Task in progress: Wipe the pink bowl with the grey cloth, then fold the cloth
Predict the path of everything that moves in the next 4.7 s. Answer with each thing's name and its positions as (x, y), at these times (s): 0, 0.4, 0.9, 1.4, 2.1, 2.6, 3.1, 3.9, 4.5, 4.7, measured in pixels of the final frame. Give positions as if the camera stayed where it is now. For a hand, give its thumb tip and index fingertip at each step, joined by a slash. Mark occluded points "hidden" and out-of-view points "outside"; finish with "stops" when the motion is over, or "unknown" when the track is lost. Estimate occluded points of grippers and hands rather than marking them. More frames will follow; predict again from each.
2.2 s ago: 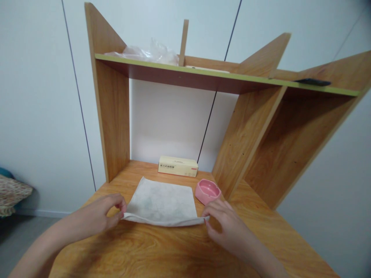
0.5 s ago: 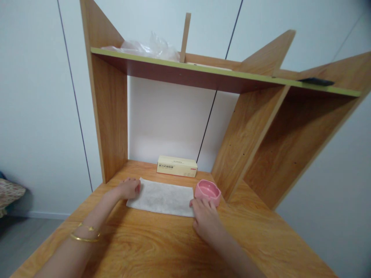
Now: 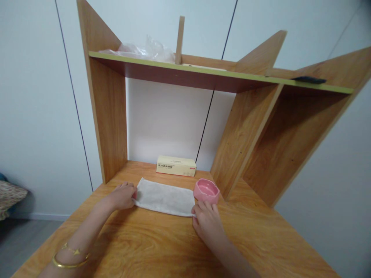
grey cloth: (165, 198) (164, 209) (168, 211) (168, 212) (166, 212) (169, 209) (160, 213) (213, 217) stops
left hand: (129, 204)/(134, 202) (133, 197)/(134, 199) (154, 200)/(158, 198) (162, 216)/(164, 207) (157, 194)/(162, 193) (139, 189)/(142, 189) (147, 217)/(146, 211) (150, 196)/(147, 201) (153, 195)/(147, 204) (155, 193)/(152, 200)
right hand: (197, 216)/(194, 216) (199, 205)/(198, 204) (203, 208)/(204, 213) (196, 214)/(199, 219) (183, 190)/(183, 181) (143, 205)/(145, 197) (178, 205)/(185, 218) (227, 216)/(232, 222) (171, 223)/(169, 206) (167, 232)/(168, 207)

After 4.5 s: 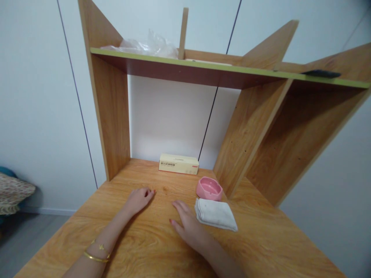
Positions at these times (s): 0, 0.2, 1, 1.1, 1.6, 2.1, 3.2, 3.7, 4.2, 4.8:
left hand: (156, 192)/(150, 201) (157, 191)/(154, 197) (166, 206)/(167, 193) stops
right hand: (174, 220)/(171, 203) (169, 229)/(171, 205) (173, 227)/(170, 209) stops

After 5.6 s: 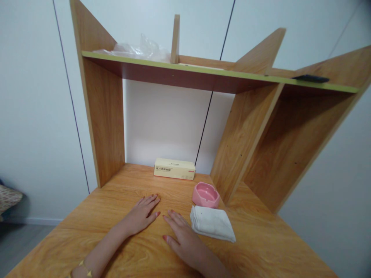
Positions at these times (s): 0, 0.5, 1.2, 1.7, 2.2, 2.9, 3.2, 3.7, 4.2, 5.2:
pink bowl: (206, 195) (206, 195) (206, 195) (206, 195) (206, 195) (206, 195) (206, 195) (204, 195) (164, 191) (140, 185)
left hand: (160, 214)/(160, 200) (160, 215)/(160, 201) (160, 214)/(160, 201) (160, 214)/(160, 201) (160, 214)/(161, 201) (160, 215)/(161, 201) (163, 217)/(165, 204) (172, 230)/(178, 216) (173, 236)/(177, 215) (172, 241)/(178, 215)
right hand: (166, 239)/(163, 218) (166, 238)/(163, 218) (166, 238)/(164, 218) (166, 239)/(164, 218) (165, 239)/(164, 218) (165, 238)/(164, 219) (176, 219)/(168, 209) (212, 194)/(214, 196) (175, 189)/(172, 190) (175, 200)/(171, 197)

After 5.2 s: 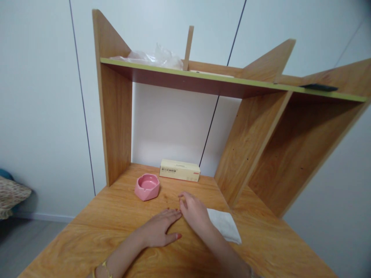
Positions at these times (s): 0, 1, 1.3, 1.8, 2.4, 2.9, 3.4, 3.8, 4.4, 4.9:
grey cloth: (223, 225) (147, 206) (140, 208) (145, 209) stops
right hand: (182, 201)/(178, 198) (157, 207)/(152, 206) (137, 214)/(134, 212) (175, 216)/(172, 205) (174, 216)/(170, 210) stops

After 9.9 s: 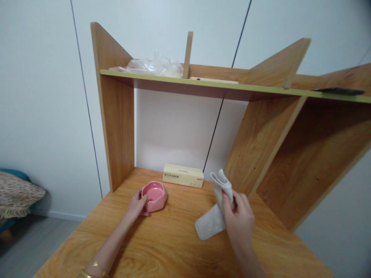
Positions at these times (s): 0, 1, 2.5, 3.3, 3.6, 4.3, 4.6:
grey cloth: (218, 207) (195, 221) (195, 224) (195, 225) (194, 223) (193, 226) (192, 226)
pink bowl: (154, 196) (172, 211) (178, 218) (180, 222) (181, 214) (179, 222) (178, 222)
left hand: (149, 194)/(146, 190) (170, 214)/(170, 195) (179, 225)/(171, 195) (176, 234)/(179, 202) (182, 228)/(170, 196) (173, 232)/(177, 199) (171, 235)/(178, 201)
right hand: (225, 196)/(223, 195) (185, 215)/(192, 208) (191, 214)/(197, 202) (190, 217)/(199, 198) (195, 214)/(203, 202) (189, 217)/(199, 199) (191, 217)/(199, 198)

